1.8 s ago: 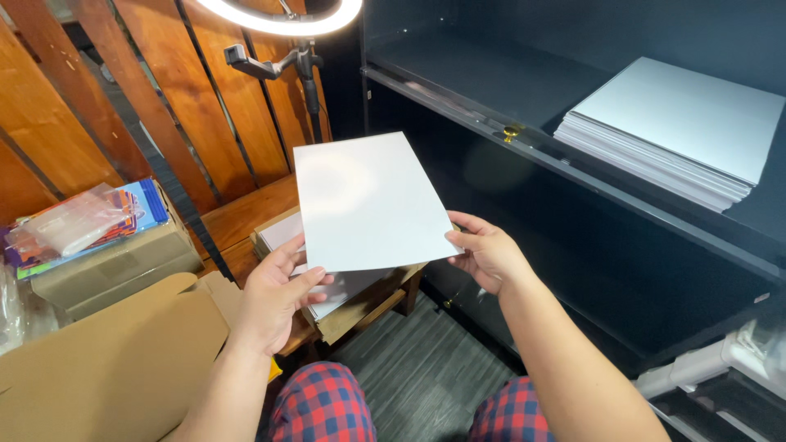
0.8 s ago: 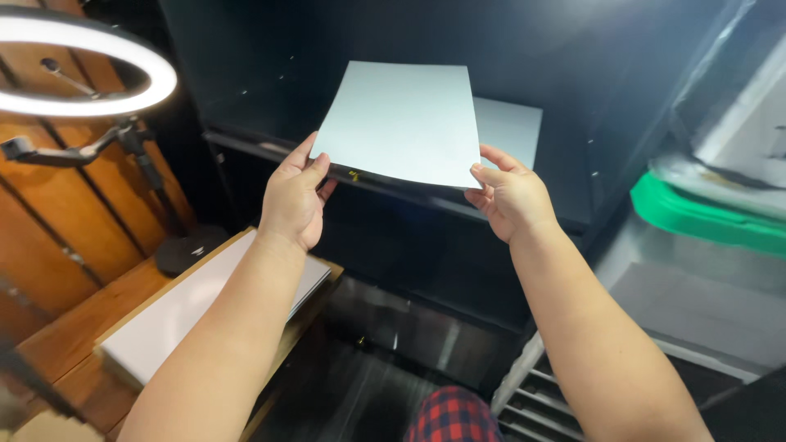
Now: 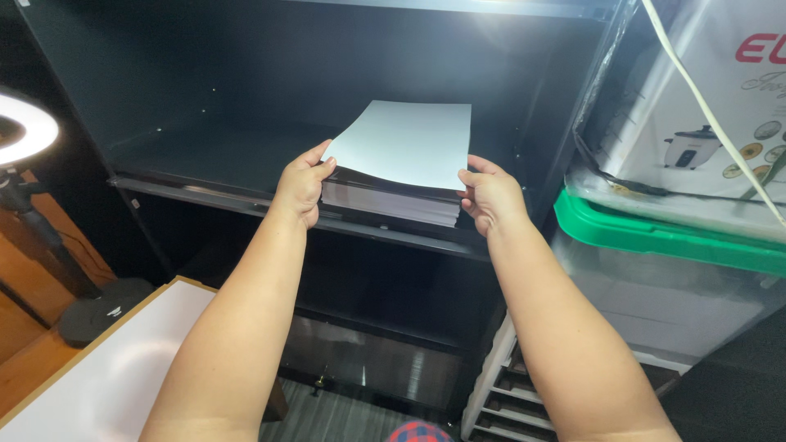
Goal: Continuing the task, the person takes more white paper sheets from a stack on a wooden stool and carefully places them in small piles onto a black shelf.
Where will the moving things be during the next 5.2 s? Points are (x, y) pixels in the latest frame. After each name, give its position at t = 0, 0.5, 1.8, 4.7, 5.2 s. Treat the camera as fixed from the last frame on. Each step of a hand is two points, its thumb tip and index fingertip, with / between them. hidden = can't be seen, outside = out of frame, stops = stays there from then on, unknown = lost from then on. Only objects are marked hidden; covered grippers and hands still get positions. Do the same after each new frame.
thin bunch of white paper sheets: (408, 141) (409, 151) (390, 151) stops
left hand: (335, 158)/(328, 140) (337, 165)/(332, 150) (337, 202)/(342, 176) outside outside
right hand: (460, 172)/(468, 161) (457, 174)/(467, 165) (452, 208)/(449, 197) unknown

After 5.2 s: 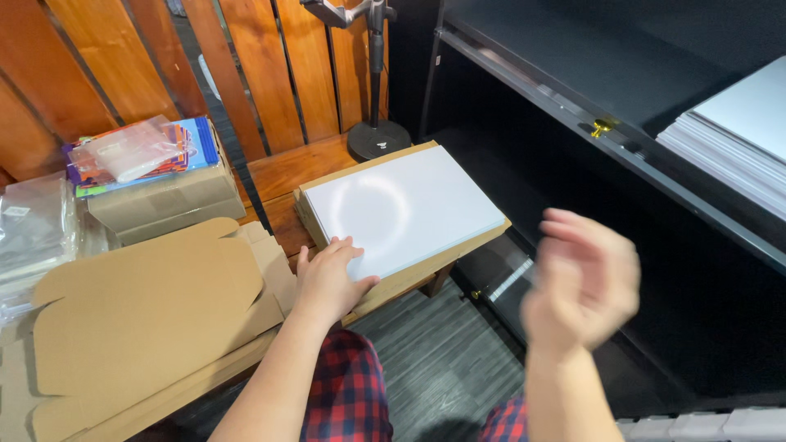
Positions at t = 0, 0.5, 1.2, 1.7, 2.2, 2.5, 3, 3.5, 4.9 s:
left hand: (377, 278)/(361, 253) (371, 283)/(362, 252) (366, 285)/(361, 262) (362, 262)/(344, 268) (332, 201)/(304, 195) (329, 193)/(311, 179) (320, 189)/(312, 188) (312, 213)/(306, 215) (360, 250)/(347, 229)
right hand: (556, 257)/(554, 228) (389, 273)/(388, 249) (385, 278)/(384, 252) (388, 264)/(385, 254) (390, 256)/(390, 251) (387, 261)/(404, 278) (395, 258)/(391, 268) (424, 266)/(427, 272) (468, 256)/(473, 239)

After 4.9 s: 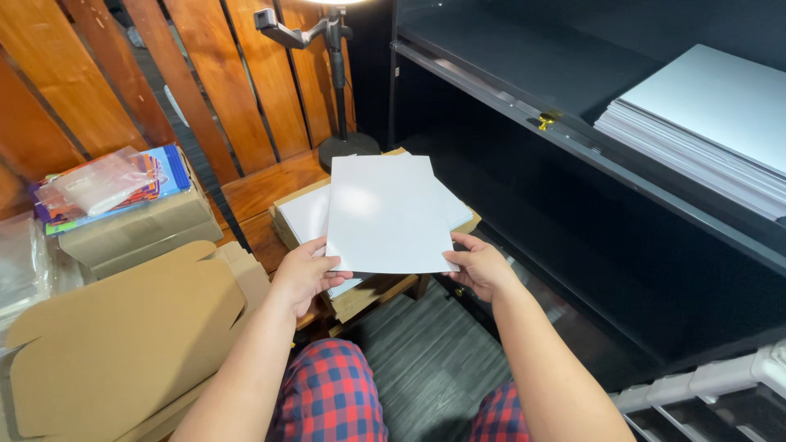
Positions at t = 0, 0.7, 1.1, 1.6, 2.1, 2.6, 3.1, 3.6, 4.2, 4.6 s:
thin bunch of white paper sheets: (386, 212) (422, 118) (564, 58) (727, 73) (731, 90) (723, 97) (711, 105) (713, 107) (687, 101) (687, 101)
left hand: (338, 258)/(325, 240) (359, 180)/(346, 140) (479, 90)/(479, 68) (633, 70)/(633, 59) (653, 78)/(650, 74) (641, 88)/(637, 84) (630, 97)/(624, 90) (625, 104)/(615, 93) (604, 143)/(628, 106) (595, 167)/(606, 123)
right hand: (442, 254)/(446, 237) (503, 181)/(509, 150) (654, 135)/(669, 106) outside outside outside outside outside (764, 211)/outside (748, 211)/outside

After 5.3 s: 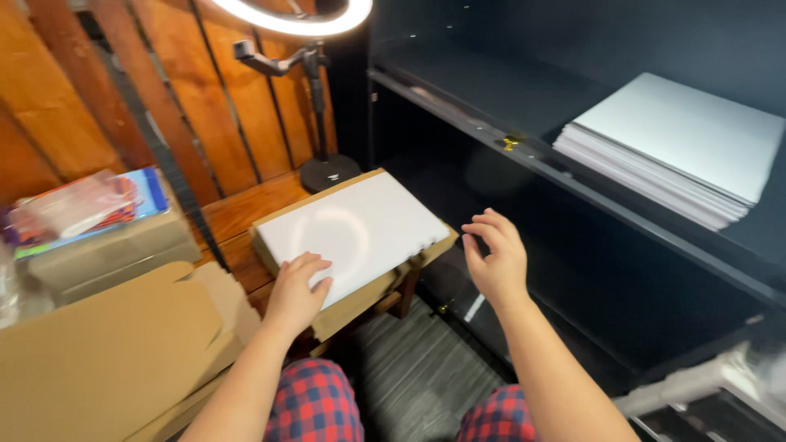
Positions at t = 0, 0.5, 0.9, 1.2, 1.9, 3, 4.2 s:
left hand: (329, 280)/(330, 266) (325, 285)/(330, 269) (324, 287)/(331, 269) (324, 291)/(330, 272) (298, 257)/(305, 250) (275, 236)/(263, 227) (296, 252)/(291, 255)
right hand: (466, 235)/(465, 228) (352, 289)/(352, 271) (349, 293)/(352, 268) (348, 296)/(353, 271) (349, 293)/(355, 272) (349, 291)/(356, 272) (351, 291)/(353, 308)

